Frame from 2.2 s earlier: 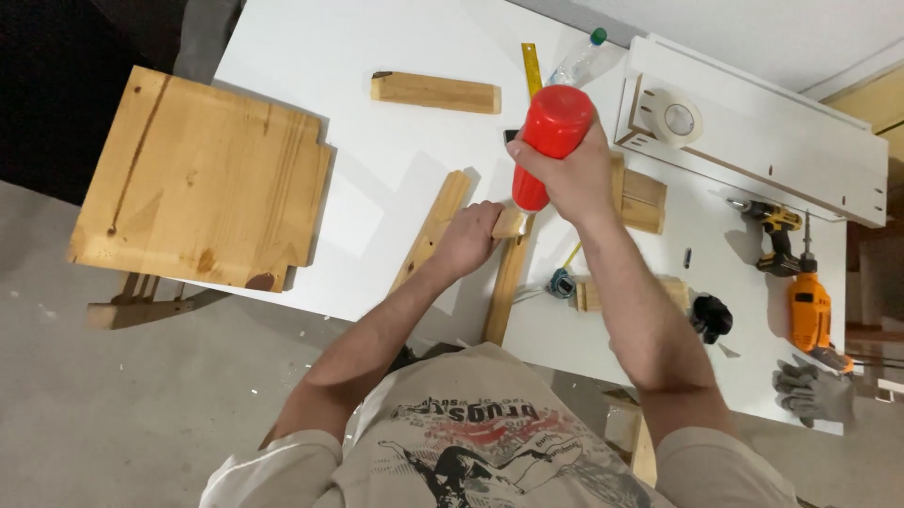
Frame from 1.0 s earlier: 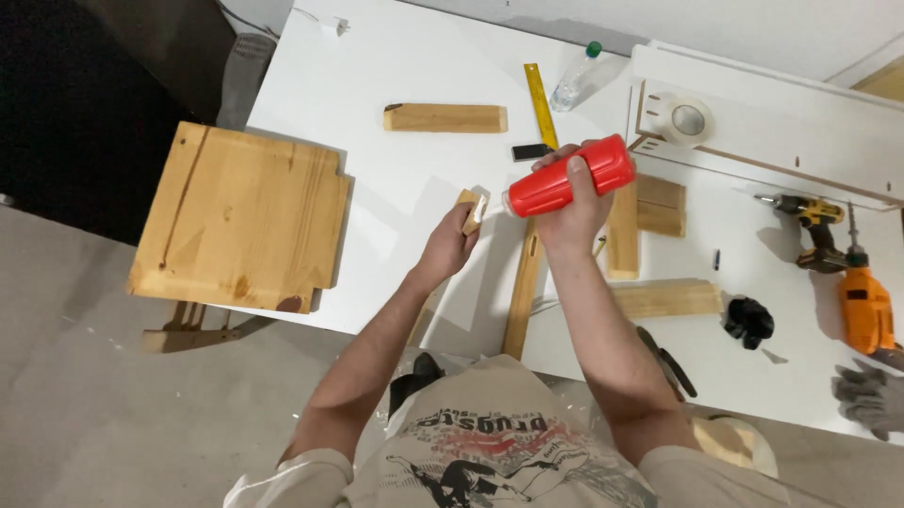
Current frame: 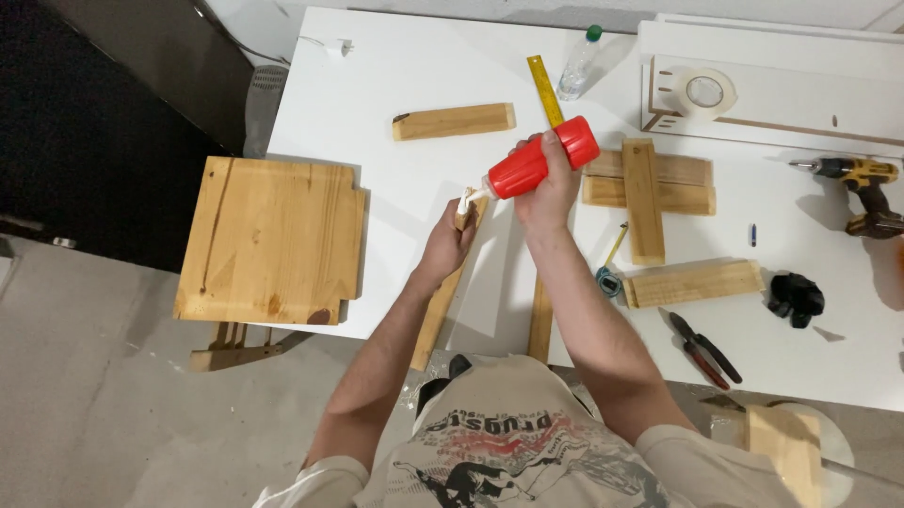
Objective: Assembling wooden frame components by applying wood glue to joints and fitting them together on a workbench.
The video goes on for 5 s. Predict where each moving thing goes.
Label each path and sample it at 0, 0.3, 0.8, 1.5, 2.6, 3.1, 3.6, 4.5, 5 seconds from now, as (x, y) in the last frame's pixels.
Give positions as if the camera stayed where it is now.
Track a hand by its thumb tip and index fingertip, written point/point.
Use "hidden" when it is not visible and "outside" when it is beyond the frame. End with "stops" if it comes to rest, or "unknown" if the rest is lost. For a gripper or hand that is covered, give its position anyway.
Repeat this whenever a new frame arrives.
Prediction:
red glue bottle: (540, 161) (545, 151) (640, 222) (728, 224) stops
wooden leg with attached crossbar: (448, 282) (448, 284) (456, 263) (472, 270) (452, 264) (450, 266) (447, 268) (455, 268) (465, 256)
wooden leg with mortise slots: (541, 313) (541, 313) (541, 313) (541, 313) (613, 252) (595, 245) (589, 243) (576, 233) (534, 216)
left hand: (476, 222)/(472, 210) (477, 221)/(473, 207) (466, 226)/(459, 206) (489, 224)/(478, 212) (535, 243)/(528, 215) (557, 238)/(547, 212) (558, 239)/(548, 213) (555, 226)/(544, 197) (521, 205)/(507, 198)
right hand: (545, 134)/(560, 134) (552, 121)/(567, 125) (663, 215)/(636, 213) (723, 240)/(696, 227) (606, 271)/(620, 250) (565, 258)/(616, 229) (562, 260)/(610, 223) (548, 260)/(585, 195) (499, 156)/(509, 114)

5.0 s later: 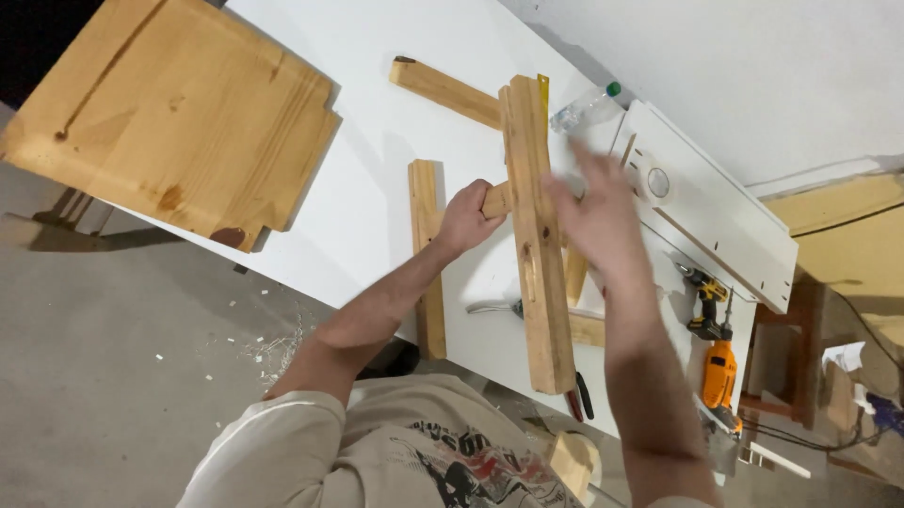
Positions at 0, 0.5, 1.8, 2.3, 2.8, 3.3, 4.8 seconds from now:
wooden leg with attached crossbar: (427, 237) (426, 231) (440, 118) (430, 91) (400, 123) (312, 135) (266, 141)
wooden leg with mortise slots: (537, 233) (537, 233) (581, 242) (465, 247) (407, 282) (392, 283) (404, 248)
left hand: (502, 213)/(490, 200) (497, 210)/(483, 207) (532, 197)/(541, 190) (478, 192)/(476, 193) (417, 221)/(423, 224) (372, 219)/(389, 217) (509, 342)/(543, 324)
right hand: (555, 172)/(573, 136) (492, 103)/(529, 46) (593, 248)/(598, 238) (502, 243)/(494, 243) (462, 277)/(449, 287) (436, 264)/(428, 271) (630, 358)/(642, 349)

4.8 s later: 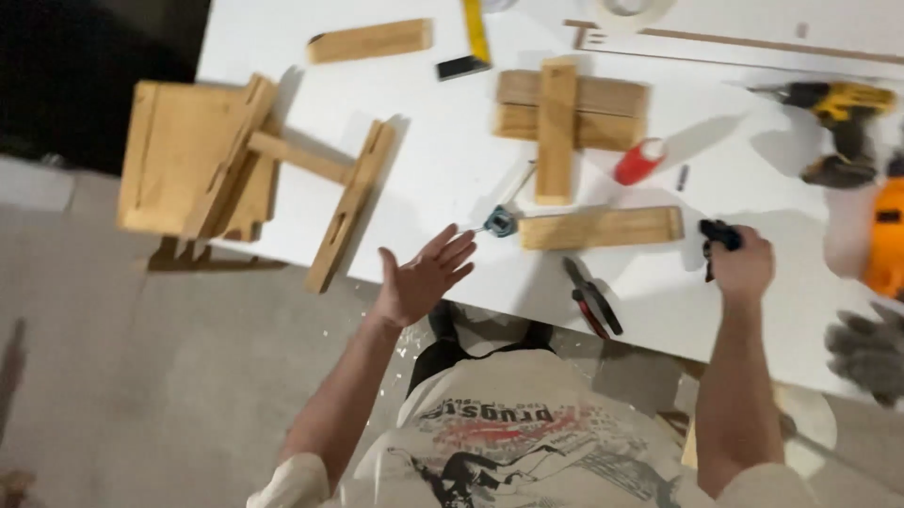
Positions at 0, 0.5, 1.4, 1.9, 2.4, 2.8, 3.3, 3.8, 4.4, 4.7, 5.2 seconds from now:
wooden leg with attached crossbar: (233, 155) (233, 155) (233, 155) (233, 155) (233, 155) (251, 151) (263, 152) (257, 156) (247, 132) (280, 127) (360, 157)
wooden leg with mortise slots: (352, 205) (352, 205) (352, 205) (352, 205) (352, 205) (359, 205) (373, 197) (374, 198) (361, 197) (344, 187) (360, 196)
black striped rag: (718, 240) (442, 300) (303, 388) (277, 329) (336, 258) (347, 160) (392, 204) (382, 166) (389, 198) (365, 164) (366, 198)
left hand: (370, 251)/(455, 226) (465, 299)/(475, 304) (326, 379)/(292, 323) (277, 298)/(247, 271) (324, 239)/(301, 217) (358, 229)/(356, 217) (376, 225)/(368, 208) (378, 233)/(362, 219) (367, 233)/(350, 215) (354, 225)/(338, 207) (366, 223)/(354, 206)
right hand: (706, 241)/(726, 225) (458, 315)/(456, 307) (328, 366)/(314, 357) (315, 332)/(290, 303) (347, 267)/(347, 251) (353, 161)/(342, 148) (379, 183)/(392, 171) (371, 150)/(379, 133) (390, 186)/(389, 168) (375, 170)/(371, 152) (375, 200)/(377, 189)

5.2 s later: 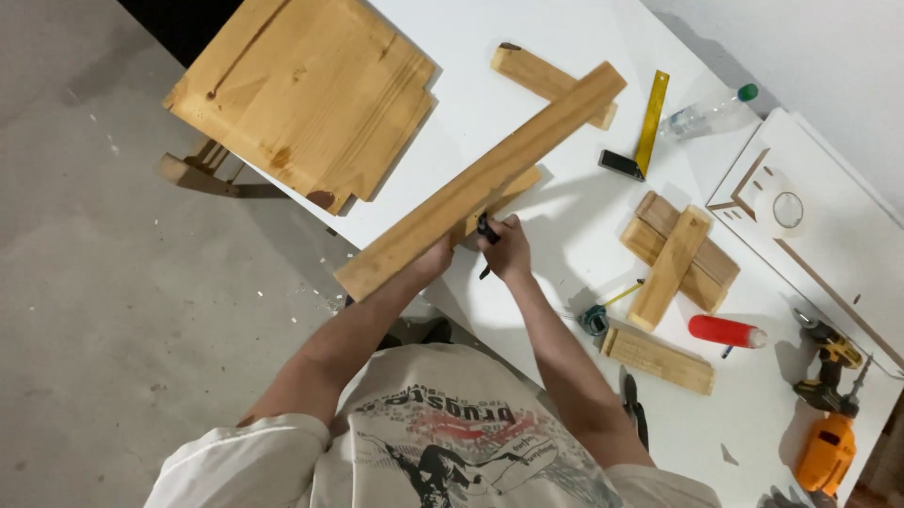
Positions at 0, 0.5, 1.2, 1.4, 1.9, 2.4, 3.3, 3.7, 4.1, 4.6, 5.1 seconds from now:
wooden leg with attached crossbar: (483, 181) (533, 229) (530, 244) (521, 239) (494, 226) (349, 187) (169, 139) (134, 60) (80, 168) (74, 217) (81, 206)
wooden leg with mortise slots: (470, 222) (465, 228) (470, 233) (468, 226) hidden hidden (469, 197) (468, 150) (395, 151) (373, 160) (374, 154)
black striped rag: (486, 233) (505, 186) (494, 204) (499, 203) (560, 250) (597, 286) (579, 171) (551, 197) (523, 227) (491, 196) (477, 252)
left hand: (457, 247)/(453, 224) (470, 246)/(461, 222) (465, 244)/(455, 231) (460, 247)/(452, 232) (465, 241)/(464, 220) (448, 189)/(454, 181) (439, 195)/(454, 163) (438, 199)/(422, 163) (357, 202)/(336, 181) (338, 212)/(316, 193) (344, 211)/(322, 196)
right hand: (486, 235)/(492, 226) (515, 194)/(498, 184) (509, 207)/(493, 218) (513, 210)/(495, 214) (559, 242)/(556, 222) (608, 284)/(616, 272) (563, 178)/(573, 152) (555, 192)/(563, 184) (529, 203)/(533, 198) (497, 199)/(494, 181) (480, 244)/(469, 230)

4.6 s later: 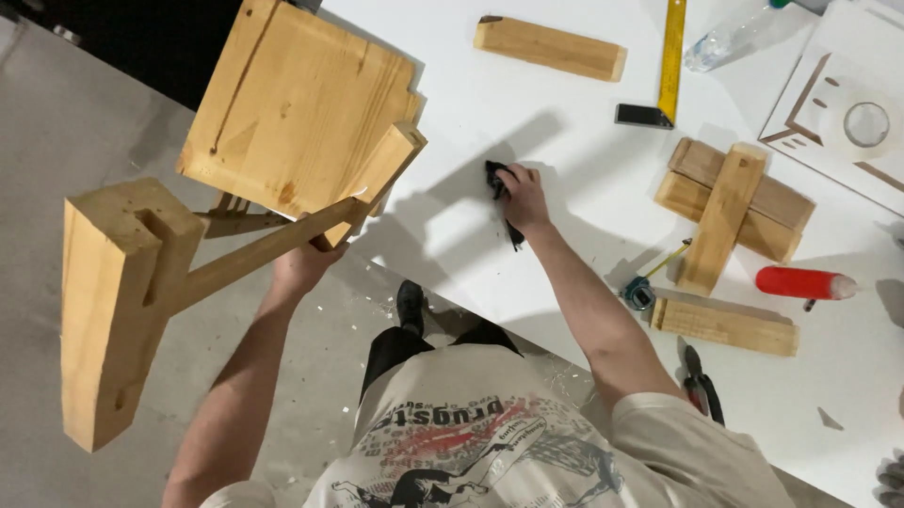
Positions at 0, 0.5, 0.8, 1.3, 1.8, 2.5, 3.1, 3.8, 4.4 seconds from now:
wooden leg with attached crossbar: (130, 303) (135, 291) (137, 279) (146, 295) (179, 272) (307, 222) (394, 175) (375, 139) (323, 140)
wooden leg with mortise slots: (370, 190) (372, 184) (377, 181) (382, 186) (377, 187) (411, 185) (473, 194) (493, 222) (483, 216)
black striped rag: (501, 193) (496, 255) (541, 236) (529, 224) (559, 184) (431, 274) (484, 310) (494, 287) (574, 343)
left hand: (348, 249)/(323, 236) (353, 247)/(331, 236) (356, 246)/(335, 232) (362, 246)/(339, 233) (355, 251)/(336, 238) (388, 248)/(369, 226) (447, 241)/(436, 226) (491, 248)/(477, 230) (486, 238)/(474, 228)
right hand: (509, 196)/(502, 178) (498, 246)/(484, 234) (549, 232)/(548, 219) (526, 228)/(536, 216) (549, 197)/(554, 188) (441, 288)/(441, 282) (488, 322)/(488, 309) (504, 296)/(504, 288) (564, 348)/(579, 337)

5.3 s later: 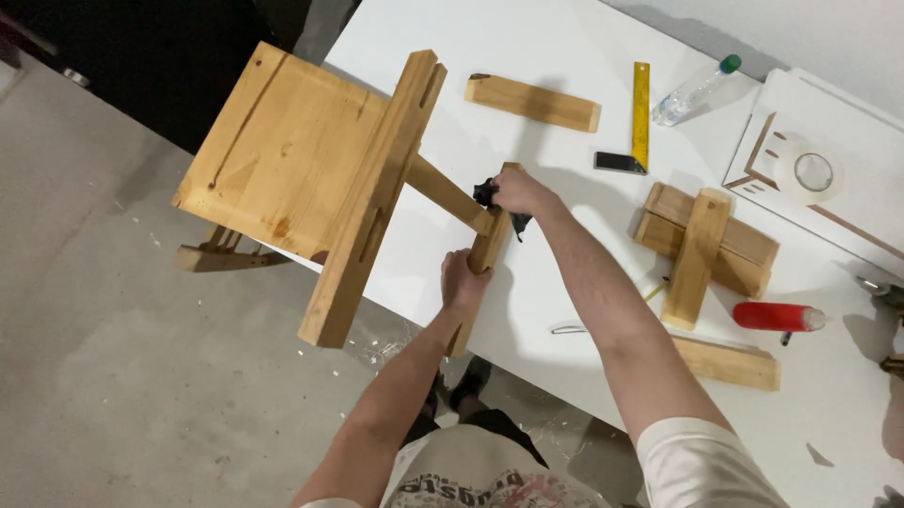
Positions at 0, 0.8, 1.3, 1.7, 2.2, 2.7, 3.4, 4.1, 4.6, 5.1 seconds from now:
wooden leg with attached crossbar: (376, 190) (320, 180) stops
wooden leg with mortise slots: (486, 254) (468, 236) stops
black striped rag: (497, 200) (564, 375) (538, 361) (532, 395) (570, 377) (628, 464) outside outside outside outside
left hand: (490, 272)/(473, 256) (472, 253)/(458, 244) (480, 263)/(457, 251) (511, 361)/(523, 337) (540, 354)/(542, 341) (618, 497)/(616, 458) outside outside outside outside
right hand: (494, 196)/(495, 190) (563, 363)/(565, 362) (550, 361)/(555, 344) (546, 398)/(560, 364) (605, 398)/(597, 403) (651, 459)/(632, 461) outside/(650, 494) outside outside outside

